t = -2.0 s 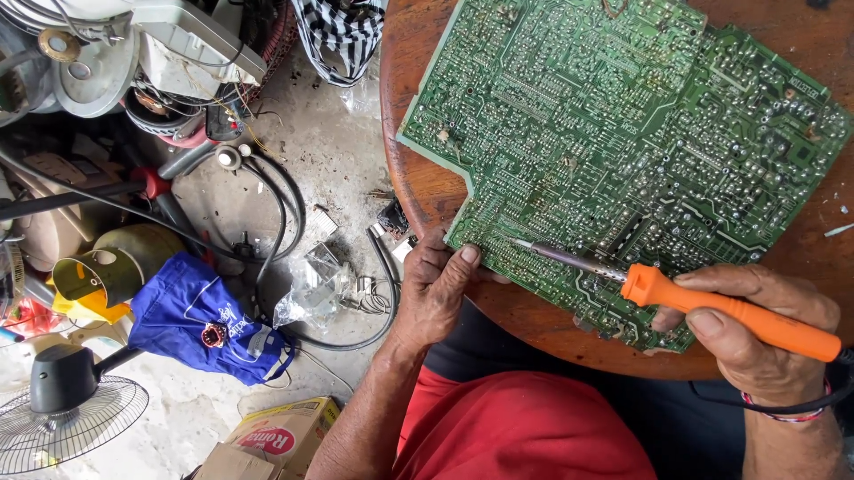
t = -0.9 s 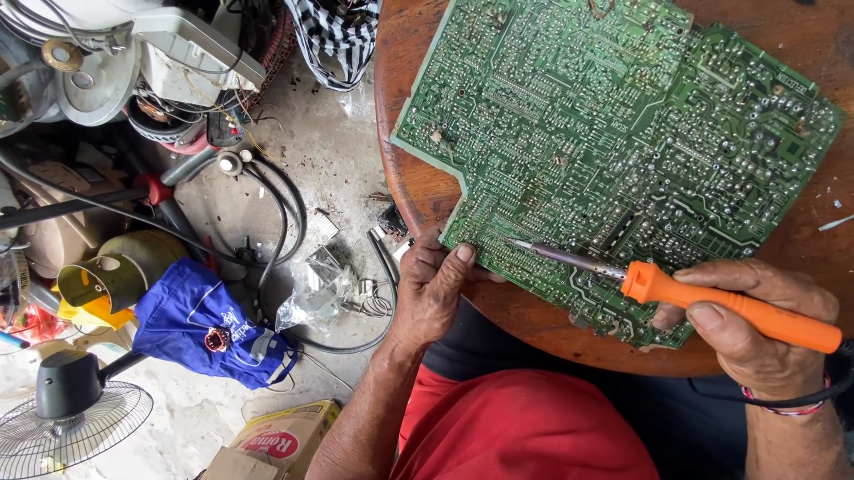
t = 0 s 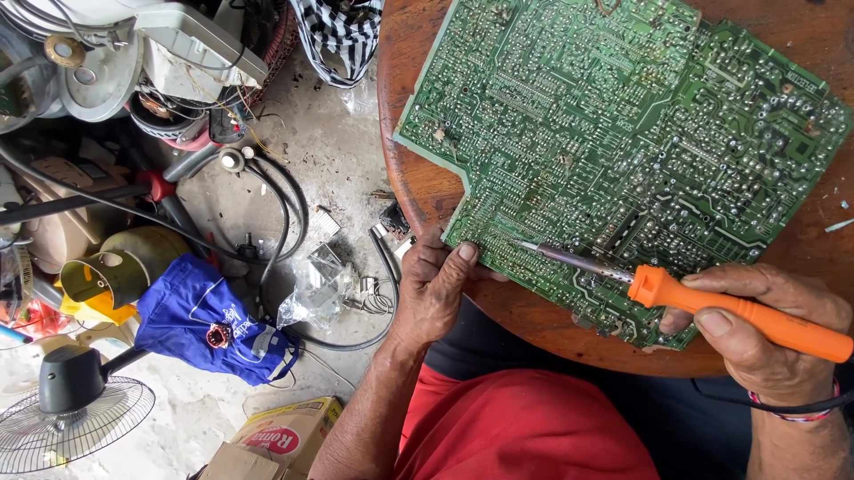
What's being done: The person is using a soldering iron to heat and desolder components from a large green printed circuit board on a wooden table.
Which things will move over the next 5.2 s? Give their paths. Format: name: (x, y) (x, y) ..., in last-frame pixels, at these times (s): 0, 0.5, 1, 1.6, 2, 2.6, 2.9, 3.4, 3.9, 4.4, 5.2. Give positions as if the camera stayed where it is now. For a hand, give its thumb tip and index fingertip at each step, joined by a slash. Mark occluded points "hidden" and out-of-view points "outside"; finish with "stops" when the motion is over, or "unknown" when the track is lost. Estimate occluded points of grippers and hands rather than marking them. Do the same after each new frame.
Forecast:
orange-handled soldering iron: (685, 297) (686, 299) (685, 297) (691, 302) (692, 301) (691, 302) (690, 303) (693, 306) (696, 308) (698, 308) (703, 310)
right hand: (704, 306)/(692, 275) (702, 308)/(692, 281) (704, 304)/(693, 275) (710, 311)/(695, 278) (711, 310)/(698, 278) (707, 312)/(698, 281) (706, 315)/(695, 280) (708, 315)/(700, 282) (714, 318)/(703, 284) (715, 318)/(704, 289) (721, 320)/(708, 290)

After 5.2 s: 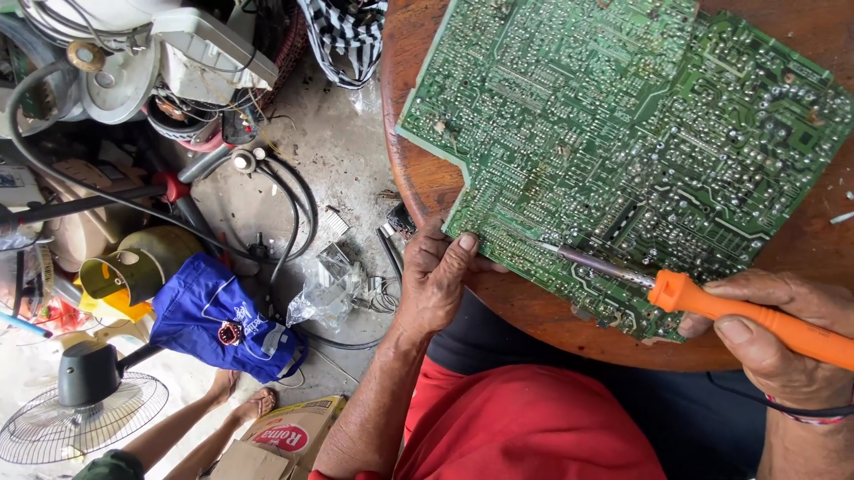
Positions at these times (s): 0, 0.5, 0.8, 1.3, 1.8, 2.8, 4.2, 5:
orange-handled soldering iron: (705, 303) (703, 305) (706, 306) (698, 326) (659, 352) (685, 344) (600, 337) (585, 336)
left hand: (472, 238)/(476, 216) (470, 239)/(476, 221) (472, 236)/(474, 219) (472, 236)/(474, 212) (474, 235)/(484, 210) (464, 249)/(464, 237) (47, 255)/(15, 250) (482, 235)/(468, 232)
right hand: (722, 313)/(710, 283) (721, 313)/(708, 282) (722, 314)/(710, 283) (707, 337)/(700, 306) (656, 390)/(668, 355) (713, 366)/(679, 346) (594, 375)/(614, 347) (581, 373)/(596, 350)

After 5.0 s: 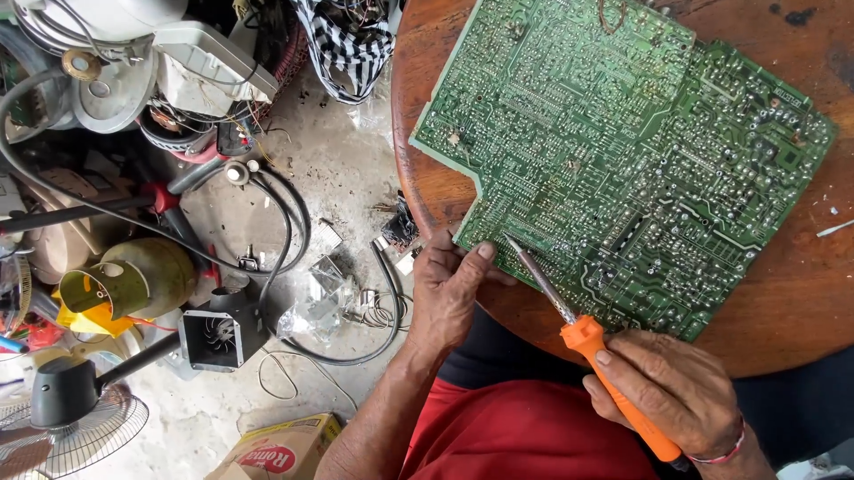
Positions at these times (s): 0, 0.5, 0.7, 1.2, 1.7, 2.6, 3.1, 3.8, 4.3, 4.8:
orange-handled soldering iron: (590, 347) (588, 347) (593, 353) (596, 352) (592, 346) (605, 353) (612, 356) (625, 365) (591, 346) (587, 345)
left hand: (489, 247)/(474, 244) (481, 243)/(474, 255) (479, 242)/(463, 261) (478, 242)/(482, 236) (475, 242)/(450, 264) (468, 239)/(456, 265) (467, 239)/(453, 259) (468, 239)/(453, 263) (471, 240)/(455, 262) (471, 240)/(466, 253)
right hand: (586, 383)/(601, 360) (585, 381)/(597, 361) (591, 385)/(600, 364) (590, 385)/(602, 364) (589, 378)/(601, 359) (604, 385)/(616, 362) (612, 387)/(625, 364) (626, 399)/(642, 377) (591, 377)/(607, 356) (586, 377)/(599, 357)

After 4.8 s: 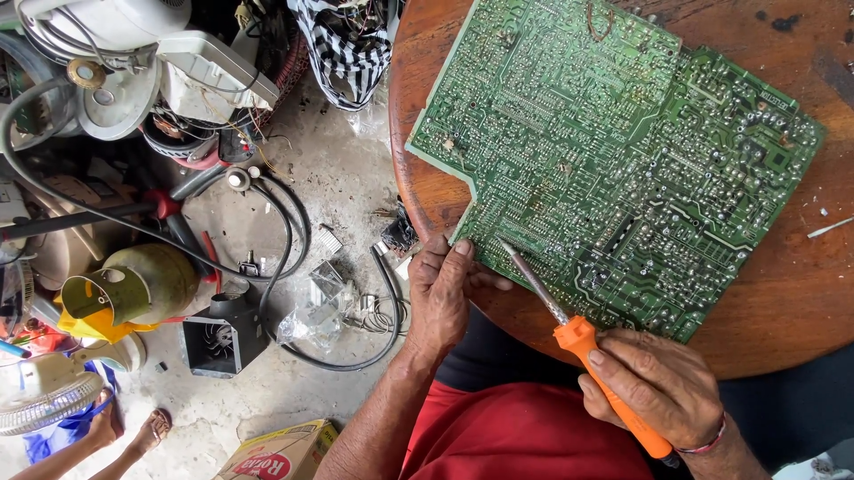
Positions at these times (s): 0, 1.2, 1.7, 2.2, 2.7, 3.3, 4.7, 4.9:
orange-handled soldering iron: (582, 345) (566, 342) (580, 350) (582, 348) (581, 348) (584, 341) (614, 359) (615, 359)
left hand: (467, 243)/(462, 256) (449, 243)/(454, 268) stops
right hand: (581, 377)/(593, 357) (568, 371)/(586, 345) (577, 380)/(593, 360) (577, 378)/(590, 360) (579, 377)/(591, 360) (581, 372)/(593, 352) (611, 388)/(627, 369) (612, 388)/(629, 368)

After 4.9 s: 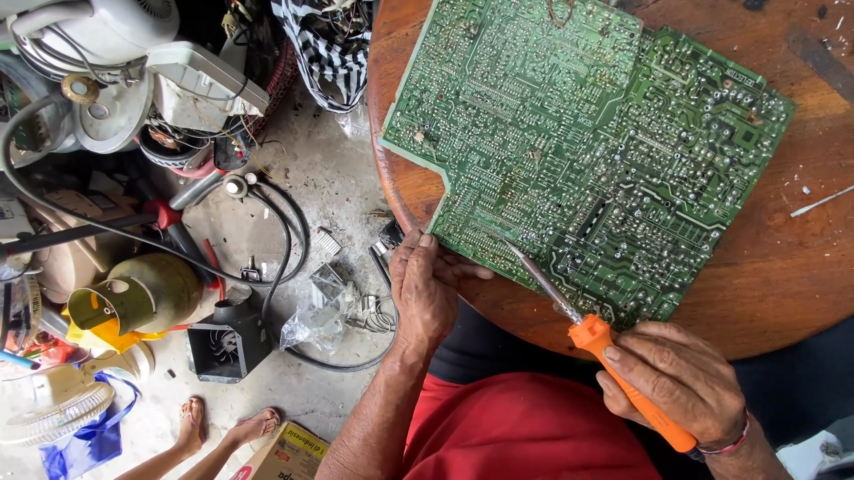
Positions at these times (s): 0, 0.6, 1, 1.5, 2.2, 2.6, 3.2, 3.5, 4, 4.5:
orange-handled soldering iron: (599, 344) (603, 346) (607, 347) (612, 350) (607, 337) (592, 327) (584, 325) (577, 323) (605, 343) (622, 354)
left hand: (433, 237)/(438, 261) (431, 238)/(437, 259) (431, 239)/(440, 255) (431, 237)/(437, 260) (432, 236)/(437, 258) (433, 235)/(448, 249) (433, 235)/(454, 239) (434, 236)/(458, 239) (434, 235)/(452, 246) (432, 237)/(439, 259)
right hand: (598, 373)/(611, 352) (601, 374)/(615, 355) (605, 376)/(620, 357) (613, 379)/(628, 358) (607, 365)/(621, 344) (593, 357)/(604, 335) (581, 352)/(595, 333) (574, 349)/(585, 331) (603, 369)/(615, 353) (624, 378)/(637, 357)

